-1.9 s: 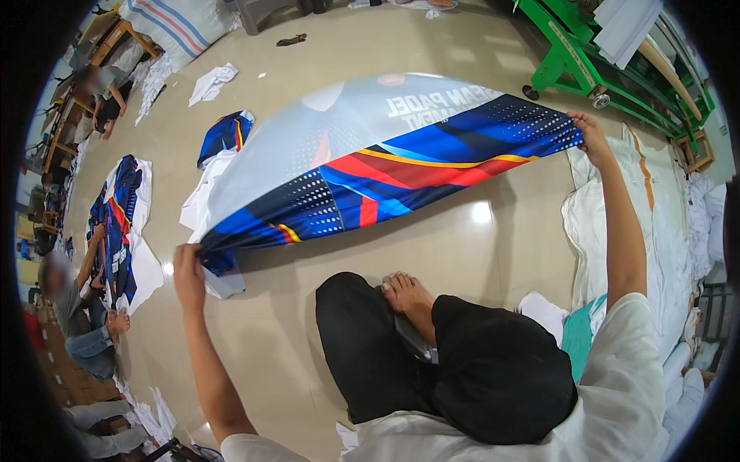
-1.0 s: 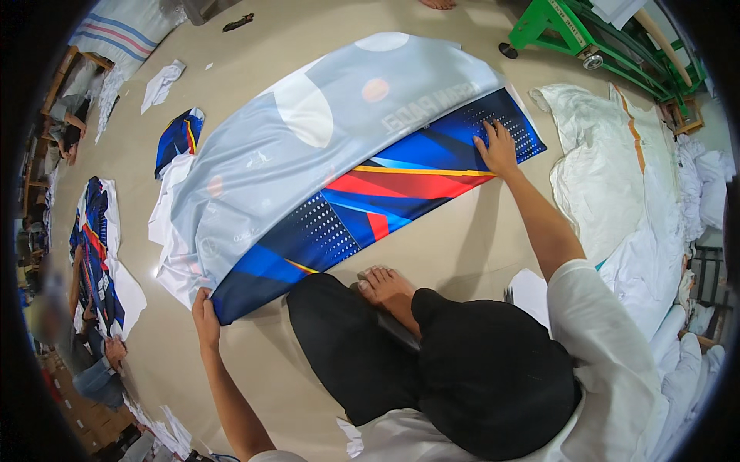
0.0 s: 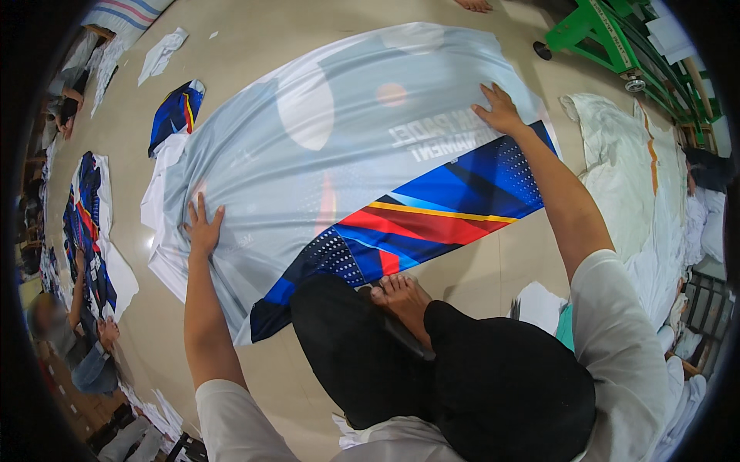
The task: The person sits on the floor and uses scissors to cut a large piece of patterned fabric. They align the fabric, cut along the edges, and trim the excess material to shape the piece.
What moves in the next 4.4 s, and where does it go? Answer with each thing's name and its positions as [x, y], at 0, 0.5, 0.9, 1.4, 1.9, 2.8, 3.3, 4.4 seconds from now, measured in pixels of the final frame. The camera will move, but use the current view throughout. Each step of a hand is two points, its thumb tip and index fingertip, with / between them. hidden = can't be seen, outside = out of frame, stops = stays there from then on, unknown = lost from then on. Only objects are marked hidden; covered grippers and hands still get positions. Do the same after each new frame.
large patterned jersey fabric: [345, 176] [314, 197] [305, 204] [317, 202] [308, 218] [300, 235] stops
small blue patterned fabric piece: [176, 115] [176, 115] [176, 115] [176, 115] [176, 115] [156, 125] [154, 135] [57, 179]
left hand: [222, 209]/[199, 194] [213, 290]/[187, 283] [209, 294]/[183, 292] [163, 243]/[154, 239] [167, 310]/[156, 311] [204, 264]/[185, 264] [200, 264]/[181, 260] [198, 275]/[181, 271]
right hand: [472, 107]/[480, 84] [391, 96]/[393, 71] [358, 77]/[355, 54] [342, 20]/[345, 12] [274, 57]/[270, 50] [207, 119]/[199, 108] [203, 131]/[195, 120] [72, 168]/[75, 153]

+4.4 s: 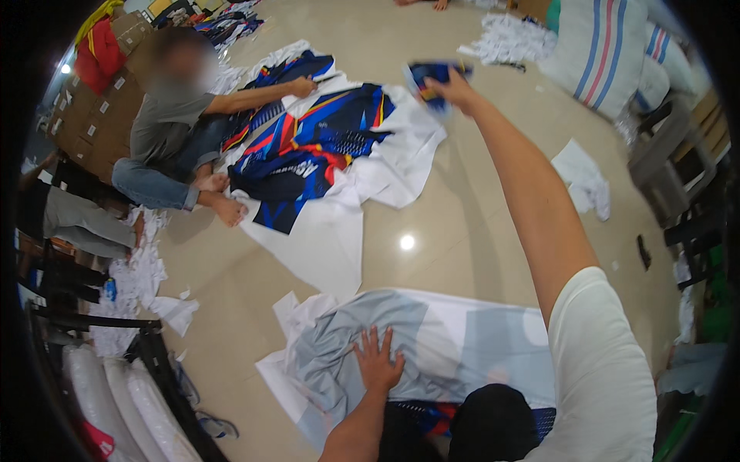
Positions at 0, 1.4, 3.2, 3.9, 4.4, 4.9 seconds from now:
large patterned jersey fabric: [430, 358] [458, 307] [467, 283] [506, 335] [482, 310] [490, 315]
small blue patterned fabric piece: [432, 83] [394, 47] stops
left hand: [399, 353]/[389, 329] [367, 401]/[338, 397] [220, 272]/[226, 286] [244, 379]/[234, 368] [342, 363]/[330, 353] [353, 320]/[352, 306]
right hand: [424, 79]/[435, 69] [563, 397]/[578, 396] [684, 252]/[680, 253] [685, 359]/[682, 358] [622, 352]/[620, 354] [625, 337]/[632, 329]

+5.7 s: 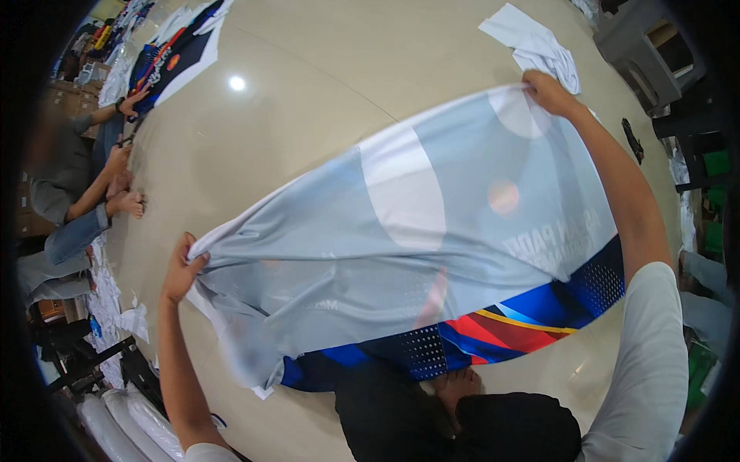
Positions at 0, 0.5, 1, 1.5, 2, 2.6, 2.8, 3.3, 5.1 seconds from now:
large patterned jersey fabric: [422, 254] [400, 219] [401, 209] [406, 217] [402, 219] [401, 221] [402, 220] [402, 228] [402, 212]
left hand: [204, 257]/[197, 251] [233, 234]/[211, 211] [274, 310]/[250, 294] [256, 301]/[235, 286] [274, 192]/[243, 175] [265, 221]/[248, 205] [321, 343]/[307, 337] [294, 349]/[283, 351] [276, 271]/[253, 258]
right hand: [527, 88]/[526, 83] [521, 94]/[521, 79] [598, 203]/[610, 190] [603, 204]/[612, 191] [523, 106]/[529, 85] [538, 121]/[541, 110] [570, 216]/[570, 206] [586, 235]/[591, 228] [566, 162]/[570, 150]

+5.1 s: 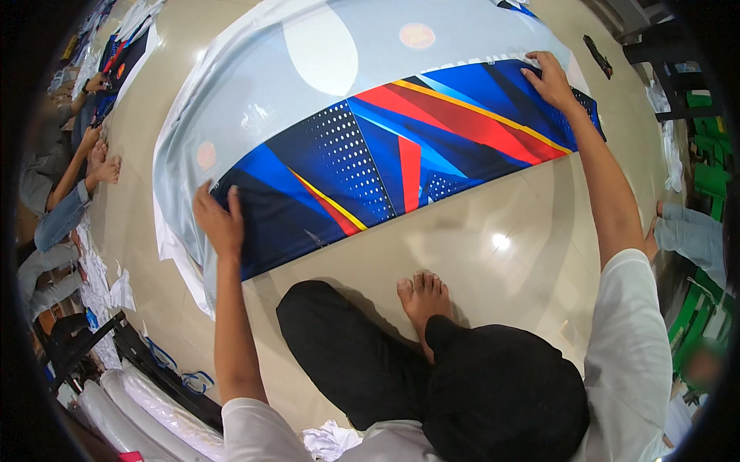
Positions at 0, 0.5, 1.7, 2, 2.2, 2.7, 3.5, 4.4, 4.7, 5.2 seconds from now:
left hand: [239, 189]/[216, 179] [297, 261]/[287, 256] [277, 243]/[249, 222] [280, 244]/[247, 225] [275, 246]/[241, 230] [254, 228]/[223, 219] [277, 201]/[249, 182] [315, 342]/[288, 341] [315, 350]/[287, 347] [270, 261]/[250, 242]
right hand: [526, 68]/[529, 57] [453, 169]/[454, 127] unknown

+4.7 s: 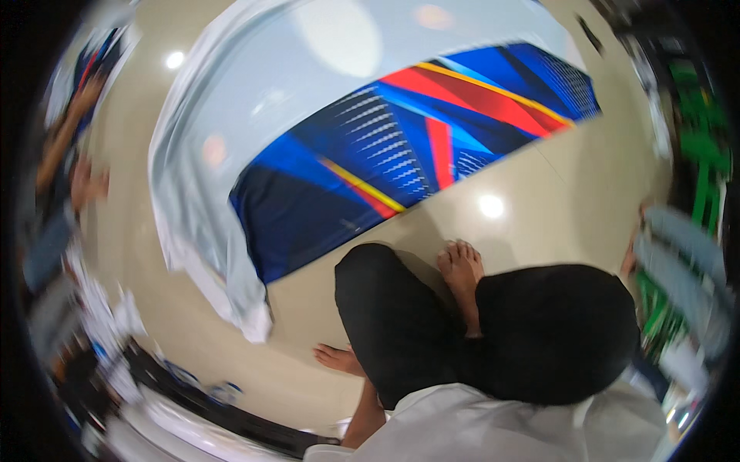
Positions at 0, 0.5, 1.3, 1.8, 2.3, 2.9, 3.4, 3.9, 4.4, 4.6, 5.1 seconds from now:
black-handled scissors: [502, 389] [502, 389] [499, 380] [568, 356] [481, 195] [431, 190] [429, 188] [390, 186] [407, 188] [428, 198] [444, 219]
left hand: [344, 340]/[315, 344] [281, 260]/[258, 245] [240, 307]/[225, 323] [315, 321]/[305, 335] [275, 327]/[265, 341] [443, 190]/[452, 181] [422, 184]/[434, 157] [370, 165]/[387, 165] [396, 157]/[406, 163] [426, 174]/[428, 179] [433, 192]/[424, 196]
right hand: [439, 261]/[442, 248] [418, 278]/[425, 265] [483, 362]/[490, 364] [559, 343]/[565, 339] [462, 193]/[463, 199] [482, 172]/[453, 160] [438, 182]/[436, 182] [535, 240]/[553, 230] [523, 281]/[527, 272] [461, 233]/[460, 222] [428, 251]/[421, 242]

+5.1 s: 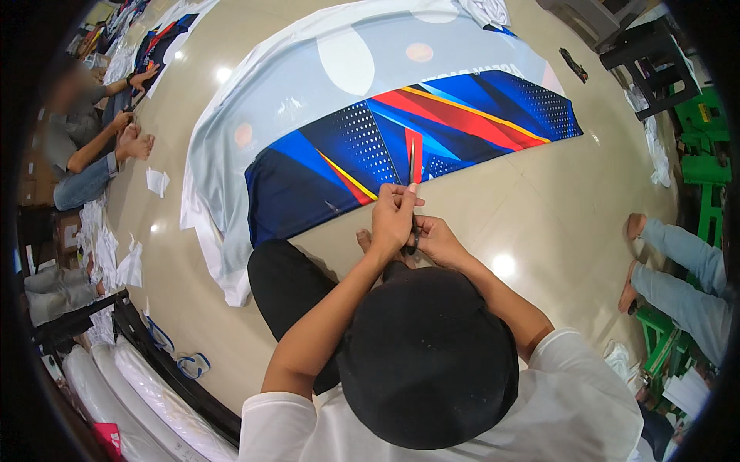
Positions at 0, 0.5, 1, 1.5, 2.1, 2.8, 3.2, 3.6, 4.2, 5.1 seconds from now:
black-handled scissors: [413, 202] [441, 243] [423, 228] [421, 219] [420, 219] [422, 223] [421, 223] [417, 214] [415, 207] [411, 197]
left hand: [410, 185]/[406, 193] [355, 161]/[328, 144] [356, 164]/[329, 147] unknown
right hand: [400, 237]/[397, 231] [436, 265]/[445, 278] [421, 244]/[425, 259] [420, 237]/[425, 252] [417, 236]/[425, 252] [418, 241]/[426, 256] [418, 243]/[426, 257] [415, 231]/[421, 246] [410, 225]/[417, 240] [407, 210]/[415, 226]

